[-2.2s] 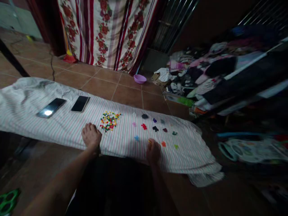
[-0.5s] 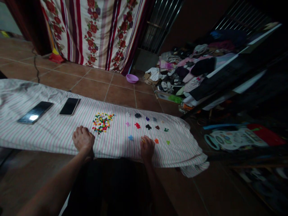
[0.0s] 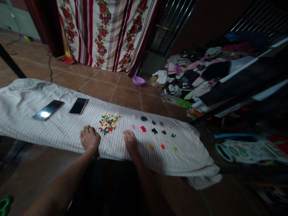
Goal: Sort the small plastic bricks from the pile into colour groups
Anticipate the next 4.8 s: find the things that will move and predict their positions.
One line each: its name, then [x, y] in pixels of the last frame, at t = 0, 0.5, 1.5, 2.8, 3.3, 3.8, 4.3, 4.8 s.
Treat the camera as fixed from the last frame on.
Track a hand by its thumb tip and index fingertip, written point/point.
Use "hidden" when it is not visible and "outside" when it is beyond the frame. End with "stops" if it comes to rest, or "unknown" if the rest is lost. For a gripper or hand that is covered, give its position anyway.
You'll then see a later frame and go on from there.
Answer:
small dark green brick: hidden hidden [118, 128] [166, 138] [176, 137] stops
right hand: [126, 136]/[122, 133] [115, 129]/[113, 128] [119, 131]/[116, 129] [168, 140]/[166, 137] [177, 140]/[177, 137] [172, 137]/[173, 135] stops

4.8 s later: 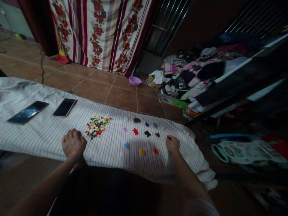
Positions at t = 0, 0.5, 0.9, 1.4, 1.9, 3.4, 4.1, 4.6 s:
small brown brick: [111, 118] [111, 118] [111, 118] [111, 118] [110, 118] [160, 136] [158, 135] hidden
right hand: [167, 139]/[166, 136] [168, 135]/[166, 134] [147, 125]/[145, 123] [114, 119]/[112, 117] [111, 119]/[111, 119] [162, 136]/[160, 134] [162, 135]/[160, 133] [141, 122]/[139, 121]

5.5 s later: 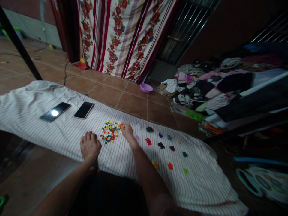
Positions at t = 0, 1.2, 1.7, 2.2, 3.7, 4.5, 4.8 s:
small orange brick: [121, 125] [125, 125] [138, 138] [165, 162] [170, 166] hidden hidden
right hand: [124, 127]/[121, 125] [123, 126]/[122, 125] [137, 139]/[136, 137] [166, 164]/[163, 161] [172, 169]/[170, 167] [126, 132]/[123, 131] [122, 125]/[120, 125]

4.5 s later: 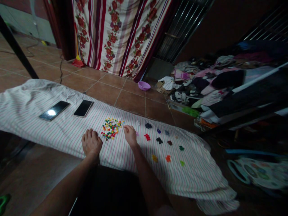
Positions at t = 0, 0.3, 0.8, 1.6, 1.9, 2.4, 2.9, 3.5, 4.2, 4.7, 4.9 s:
small orange brick: hidden hidden [121, 121] [122, 125] [121, 131] [121, 133] [136, 139] [173, 161] stops
right hand: [126, 128]/[123, 128] [122, 122]/[120, 122] [121, 121]/[120, 121] [123, 126]/[121, 125] [122, 133]/[120, 131] [122, 134]/[120, 133] [136, 143]/[134, 140] [175, 164]/[170, 160] [174, 164]/[170, 160] stops

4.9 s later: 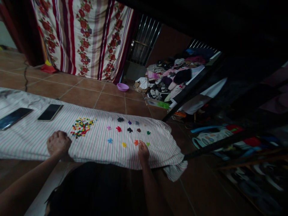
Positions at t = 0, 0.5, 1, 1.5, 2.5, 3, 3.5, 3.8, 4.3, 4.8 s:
small white brick: hidden hidden hidden hidden [95, 121] [96, 122] [99, 121] [109, 117] [113, 116] [112, 116]

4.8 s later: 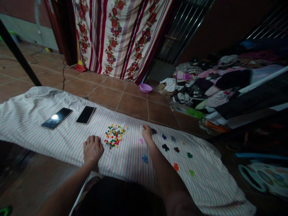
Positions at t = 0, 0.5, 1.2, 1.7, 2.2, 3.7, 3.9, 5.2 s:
small green brick: hidden hidden hidden hidden [124, 130] [139, 140] [147, 144] [193, 161]
right hand: [144, 129]/[141, 125] [139, 127]/[136, 125] [126, 132]/[123, 130] [125, 132]/[124, 131] [125, 132]/[123, 130] [140, 143]/[137, 140] [148, 148]/[145, 143] [193, 162]/[192, 158]

